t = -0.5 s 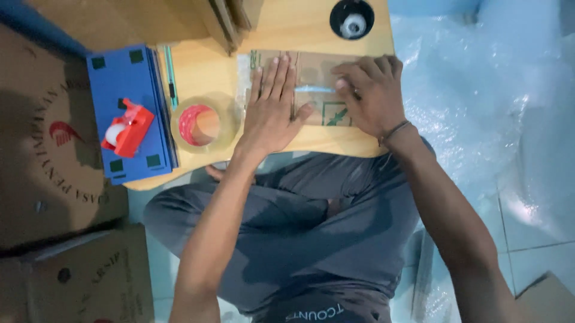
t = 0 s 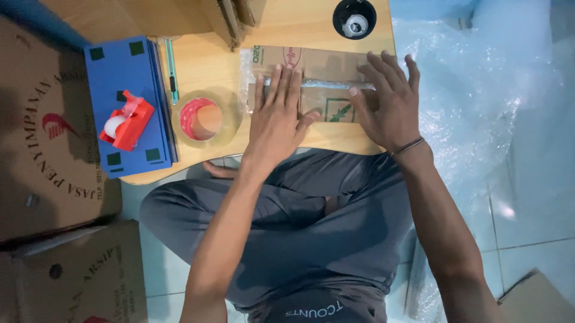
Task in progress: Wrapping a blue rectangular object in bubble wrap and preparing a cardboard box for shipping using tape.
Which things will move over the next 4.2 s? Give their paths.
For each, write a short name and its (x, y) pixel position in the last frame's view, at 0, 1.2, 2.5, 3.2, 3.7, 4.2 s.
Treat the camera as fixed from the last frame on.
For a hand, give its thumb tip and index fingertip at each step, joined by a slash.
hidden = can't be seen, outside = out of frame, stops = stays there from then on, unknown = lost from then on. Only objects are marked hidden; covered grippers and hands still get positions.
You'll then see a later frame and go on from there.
red tape dispenser: (127, 121) (127, 121) (130, 123) (311, 170) (302, 169) (300, 134)
left hand: (316, 113)/(295, 71) (317, 65)/(323, 70) (154, 140)/(110, 118) (302, 171)/(315, 157) (289, 179)/(304, 153) (289, 150)/(297, 118)
right hand: (353, 90)/(362, 68) (339, 98)/(347, 80) (337, 73)/(336, 68) (322, 177)/(318, 157) (359, 174)/(363, 182) (357, 119)/(364, 129)

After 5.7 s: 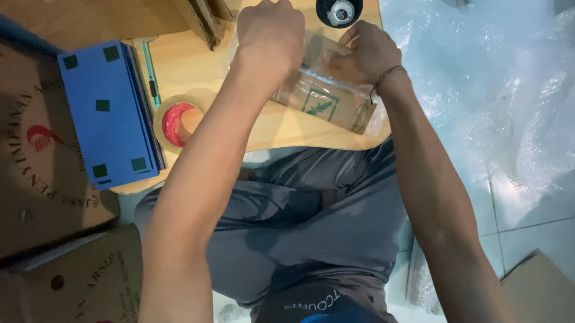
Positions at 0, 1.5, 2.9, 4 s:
flat cardboard package with bubble wrap: (311, 78) (302, 81) (295, 78) (293, 79)
red tape dispenser: hidden (271, 65) (67, 144) (130, 98)
left hand: (284, 44)/(283, 40) (286, 73)/(278, 50) (80, 151)/(21, 132) (162, 108)/(124, 80)
right hand: (328, 61)/(349, 48) (299, 67)/(335, 53) (328, 67)/(326, 39) (332, 73)/(349, 47)

